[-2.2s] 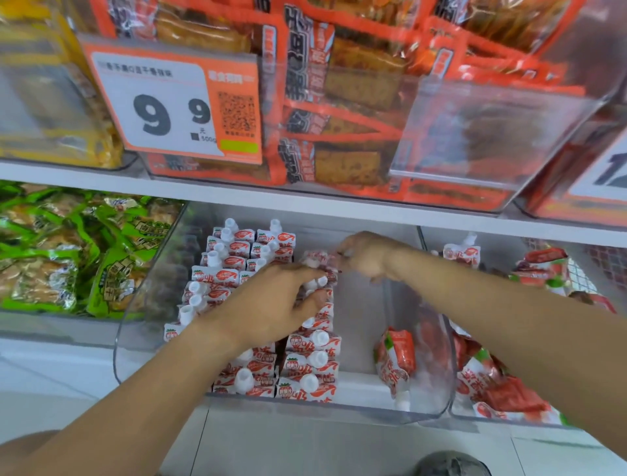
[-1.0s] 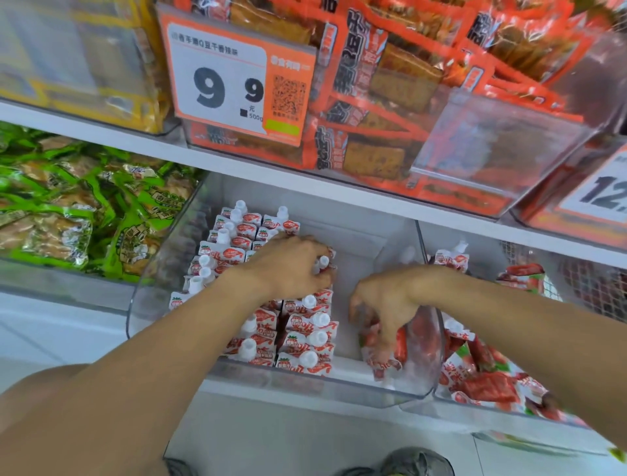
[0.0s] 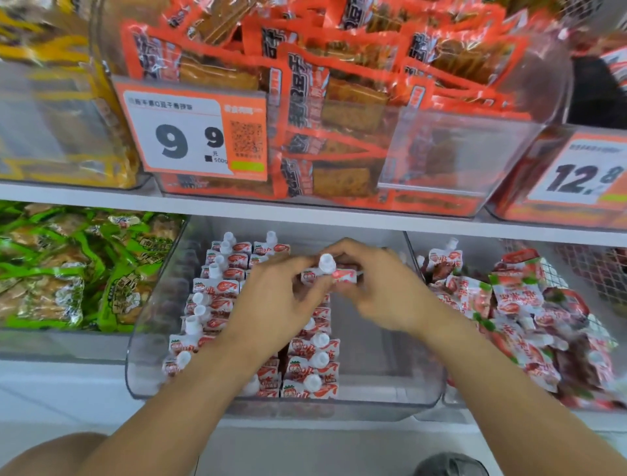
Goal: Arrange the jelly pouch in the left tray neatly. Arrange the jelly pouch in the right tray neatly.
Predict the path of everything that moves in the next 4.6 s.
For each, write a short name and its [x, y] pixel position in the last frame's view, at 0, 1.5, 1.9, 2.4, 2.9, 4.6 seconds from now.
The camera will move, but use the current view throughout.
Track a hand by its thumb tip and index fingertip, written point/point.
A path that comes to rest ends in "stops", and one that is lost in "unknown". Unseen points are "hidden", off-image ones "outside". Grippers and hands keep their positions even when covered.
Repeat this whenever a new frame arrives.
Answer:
red and white jelly pouch: [329, 275] [311, 249] [306, 255] [311, 256] stops
left hand: [333, 279]/[328, 255] [310, 350]/[311, 305] [315, 365]/[314, 310] [323, 389]/[325, 348] [427, 381]/[417, 338] [463, 364]/[475, 343]
right hand: [332, 285]/[321, 256] [306, 261]/[307, 237] [298, 262]/[294, 248] [305, 337]/[298, 305] [489, 342]/[478, 330] [484, 387]/[486, 339]

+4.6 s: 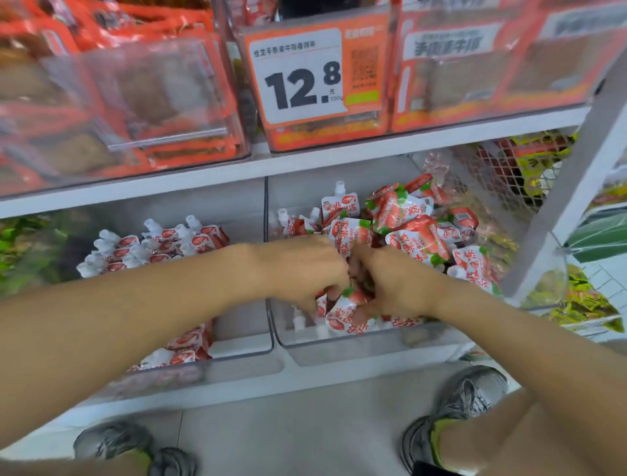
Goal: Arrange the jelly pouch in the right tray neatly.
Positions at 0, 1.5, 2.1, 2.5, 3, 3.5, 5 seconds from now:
red and white jelly pouch: [345, 310] [286, 259] [338, 325] [331, 331] [318, 333] stops
red and white jelly pouch: hidden [373, 281] [373, 281] [356, 284] [309, 314] [306, 306] [306, 306]
red and white jelly pouch: hidden hidden [306, 285] [306, 285] [306, 285] [306, 285] [313, 300]
left hand: [320, 305]/[339, 283] [276, 239]/[269, 253] [353, 324]/[365, 292] [333, 346]/[332, 323] [312, 340]/[272, 287] [314, 344]/[271, 286] [309, 321]/[272, 269]
right hand: [355, 323]/[356, 276] [377, 254]/[356, 235] [383, 259]/[404, 247] [348, 294]/[361, 274] [319, 313]/[309, 307] [318, 249]/[303, 241] [341, 299]/[317, 292]

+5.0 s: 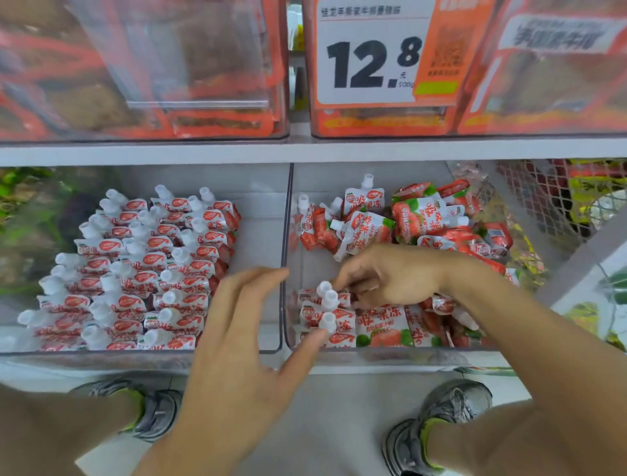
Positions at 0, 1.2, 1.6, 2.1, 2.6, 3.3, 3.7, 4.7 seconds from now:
red and white jelly pouch: [331, 340] [346, 334] [346, 328] [326, 338] stops
red and white jelly pouch: [323, 297] hidden hidden [323, 294] [323, 294] [323, 294] [323, 294] [339, 299]
red and white jelly pouch: hidden [383, 307] [378, 285] [345, 247] [312, 280] [318, 268] [318, 268] [338, 280]
red and white jelly pouch: [384, 327] [384, 327] [384, 327] [384, 327] [384, 327] [384, 327] [414, 320] [377, 220]
left hand: [327, 333]/[294, 269] [365, 328]/[358, 293] [363, 326]/[344, 298] [340, 339]/[319, 265] [328, 364]/[288, 275] [326, 365]/[289, 275] [329, 366]/[289, 276] [350, 313]/[320, 282]
right hand: [355, 303]/[330, 292] [359, 294]/[331, 275] [369, 287]/[355, 270] [344, 251]/[349, 227] [337, 285]/[317, 277] [365, 300]/[344, 240] [405, 333]/[411, 301] [362, 221]/[377, 219]

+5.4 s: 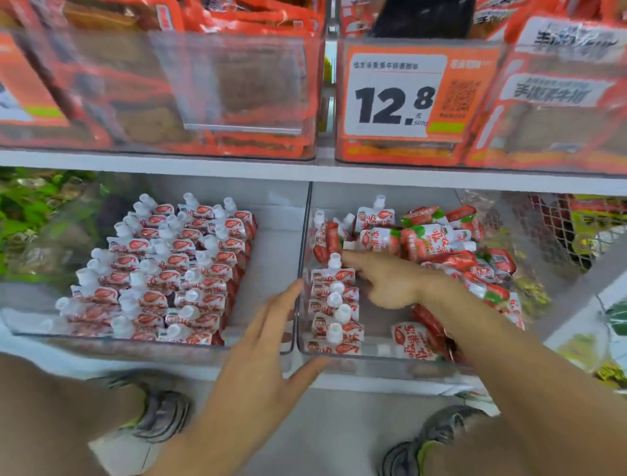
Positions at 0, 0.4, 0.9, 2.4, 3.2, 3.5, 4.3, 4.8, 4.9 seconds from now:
red and white jelly pouch: [378, 241] [378, 241] [378, 241] [374, 249] [260, 298] [250, 297] [259, 299] [255, 295] [256, 293]
red and white jelly pouch: [320, 239] [320, 239] [320, 239] [320, 239] [325, 238] [350, 249] hidden hidden hidden
red and white jelly pouch: [375, 219] [375, 219] [375, 219] [375, 219] [375, 219] [370, 221] [355, 226] [380, 249] [374, 242]
left hand: [337, 367]/[310, 278] [328, 357]/[309, 282] [329, 356]/[307, 281] [384, 279]/[363, 258] [260, 289]/[263, 288] [249, 288]/[251, 285] [261, 290]/[262, 285] [255, 283]/[256, 281] [256, 279]/[257, 279]
right hand: [360, 296]/[325, 265] [349, 309]/[325, 276] [357, 336]/[335, 270] [380, 246]/[387, 231] [317, 263]/[320, 216] [364, 265]/[334, 230] [345, 256]/[375, 247] [377, 244]/[373, 219] [377, 243]/[378, 218]

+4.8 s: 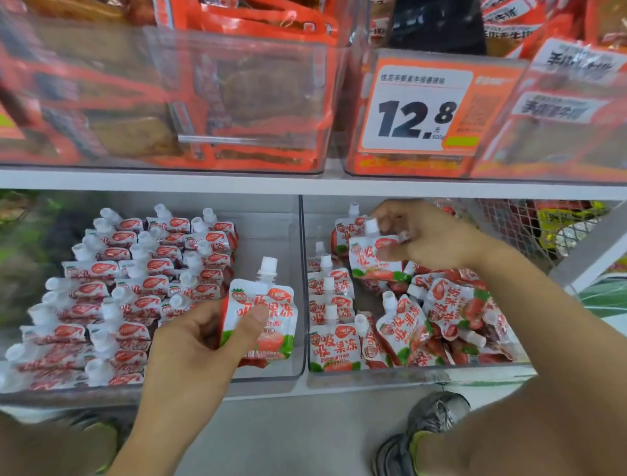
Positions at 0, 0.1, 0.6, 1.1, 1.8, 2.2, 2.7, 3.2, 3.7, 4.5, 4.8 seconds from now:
red and white jelly pouch: [330, 285] [330, 285] [330, 285] [330, 285] [330, 285] [342, 319] [341, 310] stops
red and white jelly pouch: [323, 263] [323, 263] [323, 263] [323, 263] [333, 280] [333, 306] hidden hidden hidden hidden hidden
red and white jelly pouch: [261, 319] [262, 317] [268, 315] [262, 317] [262, 318] [266, 309] [366, 258] [333, 270] hidden hidden hidden
red and white jelly pouch: [375, 256] [369, 249] [346, 263] hidden hidden hidden hidden hidden hidden hidden hidden
red and white jelly pouch: hidden hidden hidden hidden hidden [370, 236] [370, 236] [370, 236] [370, 236] [349, 223] [322, 248]
left hand: [263, 307]/[262, 304] [264, 304]/[263, 302] [270, 304]/[270, 301] [264, 305]/[266, 303] [264, 308]/[265, 305] [265, 300]/[267, 296] [370, 273]/[363, 241] [353, 349]/[342, 301] [382, 300]/[361, 261] [378, 298]/[348, 277] [370, 301]/[350, 282]
right hand: [374, 252]/[368, 227] [376, 251]/[374, 226] [346, 239]/[339, 228] [340, 224]/[320, 226] [315, 263]/[319, 267] [355, 346]/[320, 298] [354, 293]/[341, 232] [330, 265]/[328, 270] [356, 276]/[335, 272] [344, 234]/[347, 223] [342, 270]/[327, 249]

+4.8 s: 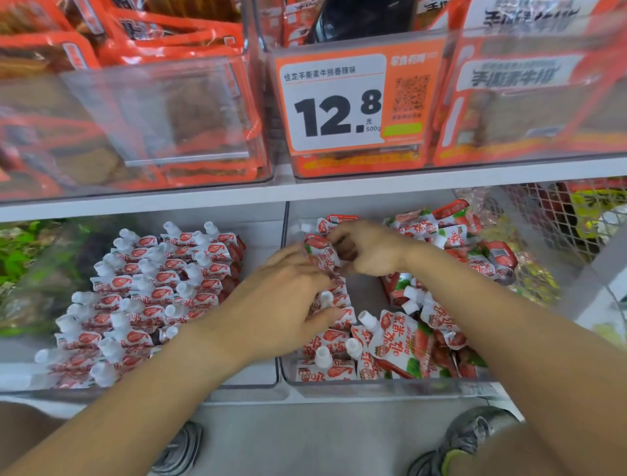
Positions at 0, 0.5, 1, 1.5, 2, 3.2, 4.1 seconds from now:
red and white jelly pouch: [322, 252] [321, 263] [329, 266] hidden hidden [335, 269] [324, 264]
red and white jelly pouch: [336, 225] [336, 225] [336, 225] [331, 230] [334, 231] [338, 258] [323, 250]
red and white jelly pouch: hidden hidden hidden [365, 261] [365, 261] [363, 247] [320, 244]
left hand: [347, 308]/[335, 288] [314, 339]/[286, 256] [336, 264]/[328, 235] [336, 271]/[329, 263] [342, 271]/[330, 265] [339, 276]/[331, 254] [295, 278]/[290, 238]
right hand: [339, 275]/[324, 254] [305, 247]/[313, 250] [326, 254]/[319, 244] [339, 243]/[333, 221] [346, 232]/[340, 220] [357, 254]/[346, 237] [345, 241]/[319, 233]

